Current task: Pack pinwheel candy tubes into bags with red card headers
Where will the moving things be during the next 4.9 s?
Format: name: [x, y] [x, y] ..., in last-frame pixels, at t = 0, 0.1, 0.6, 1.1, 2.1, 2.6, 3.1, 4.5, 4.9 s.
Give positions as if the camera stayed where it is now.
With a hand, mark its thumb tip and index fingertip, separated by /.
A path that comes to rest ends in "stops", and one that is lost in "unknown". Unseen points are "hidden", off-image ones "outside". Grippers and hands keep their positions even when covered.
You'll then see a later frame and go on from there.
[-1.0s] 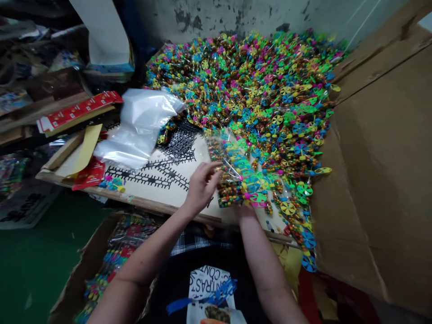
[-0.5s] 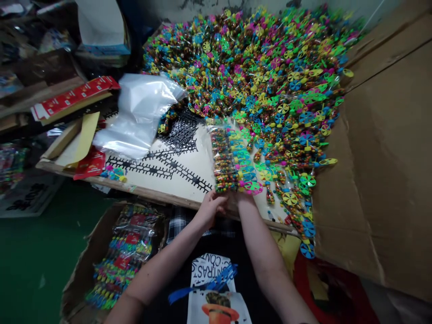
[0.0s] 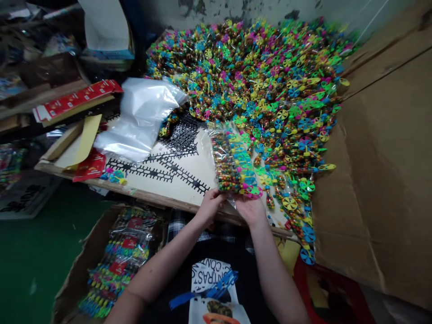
clear bag of pinwheel candy tubes: [232, 162] [231, 164] [228, 161] [224, 160] [224, 155] [230, 156] [229, 153] [228, 160] [228, 163]
white rectangular card: hidden hidden hidden hidden hidden hidden hidden [323, 142] [265, 138]
left hand: [230, 193]/[227, 197] [230, 195]/[227, 199] [225, 205]/[220, 211] [218, 203]/[212, 187] [235, 173]/[237, 170] [242, 186]/[240, 186] [237, 185]/[238, 180] [223, 191]/[229, 189] [195, 200]/[194, 206]

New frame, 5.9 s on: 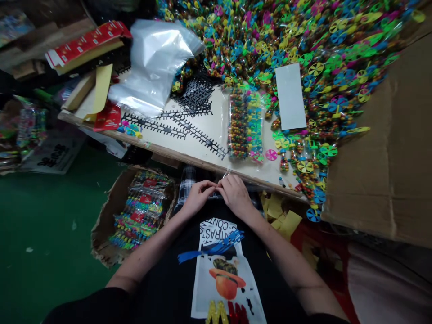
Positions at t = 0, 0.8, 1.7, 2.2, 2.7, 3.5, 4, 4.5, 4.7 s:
clear bag of pinwheel candy tubes: [244, 127] [246, 139] [251, 137] [249, 134] [249, 131] [249, 130] [228, 114] [238, 135] [238, 142]
left hand: [216, 187]/[219, 189] [205, 184]/[203, 192] [220, 167]/[223, 170] [218, 152]/[215, 163] [216, 145]/[212, 142] [240, 168]/[235, 142] [206, 125]/[200, 128] [210, 115]/[205, 118] [210, 121]/[205, 115]

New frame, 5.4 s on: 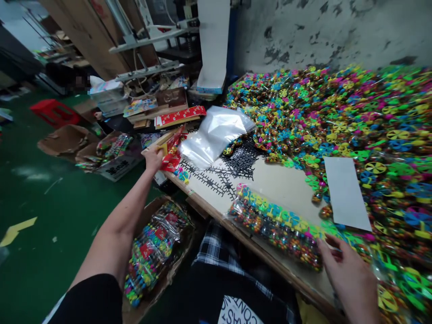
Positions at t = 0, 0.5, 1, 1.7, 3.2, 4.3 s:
clear bag of pinwheel candy tubes: [278, 227] [293, 237] stops
red label sheet with yellow backing: [169, 146] [232, 201] [269, 215] [266, 246] [255, 242] [184, 154]
red rectangular label: hidden hidden hidden hidden [278, 227] [326, 251]
left hand: [166, 147]/[166, 151] [236, 209]/[233, 199] [256, 232]/[254, 224] [277, 244]/[270, 241] [269, 242]/[270, 238] [198, 145]/[190, 142]
right hand: [318, 238]/[320, 237] [264, 215]/[255, 204] [288, 234]/[294, 219] [295, 234]/[282, 209] [279, 239]/[274, 234] [324, 250]/[317, 240]

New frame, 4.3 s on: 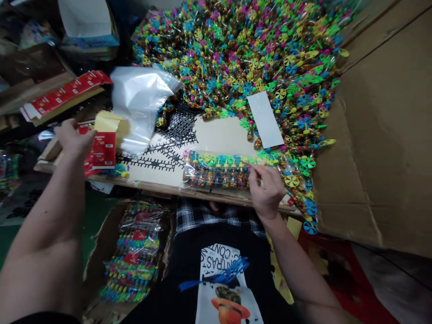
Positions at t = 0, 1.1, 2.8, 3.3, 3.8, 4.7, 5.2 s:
clear bag of pinwheel candy tubes: [221, 170] [212, 173] [129, 260] [103, 268] hidden hidden hidden
red rectangular label: [254, 171] [223, 171] [169, 221] [109, 267] hidden hidden hidden
black toothed plastic strip: hidden [166, 162] [166, 162] [166, 162] [166, 162] [198, 167] [215, 177]
left hand: [109, 124]/[94, 124] [197, 151]/[199, 146] [114, 255]/[139, 226] [117, 254]/[123, 253] unknown
right hand: [253, 170]/[247, 166] [216, 178]/[214, 178] [203, 202]/[208, 194] [158, 254]/[163, 232] [153, 256]/[155, 244] [255, 138]/[270, 125] [219, 167]/[219, 153]

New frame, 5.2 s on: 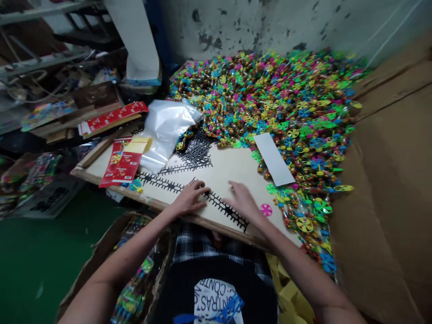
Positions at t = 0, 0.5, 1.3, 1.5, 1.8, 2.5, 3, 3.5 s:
black toothed plastic strip: [221, 206] [226, 188] [210, 163] [208, 162] [207, 163] [207, 177] [218, 200] [230, 211]
bunch of pinwheel candy tubes: hidden hidden [221, 123] [223, 126] [222, 132] [227, 153] stops
candy tube with blue pinwheel: hidden hidden hidden hidden hidden hidden [236, 172] [229, 178]
left hand: [204, 203]/[211, 190] [207, 164]/[203, 163] [207, 150]/[206, 157] [207, 149]/[205, 157] [207, 149]/[205, 155] [204, 149]/[202, 154] [224, 173]/[217, 177] [235, 178]/[228, 183]
right hand: [227, 195]/[229, 182] [217, 188]/[217, 189] [208, 111]/[217, 103] [213, 114]/[220, 106] [216, 123]/[220, 117] [224, 153]/[222, 145] [237, 175]/[231, 172] [232, 183]/[226, 176]

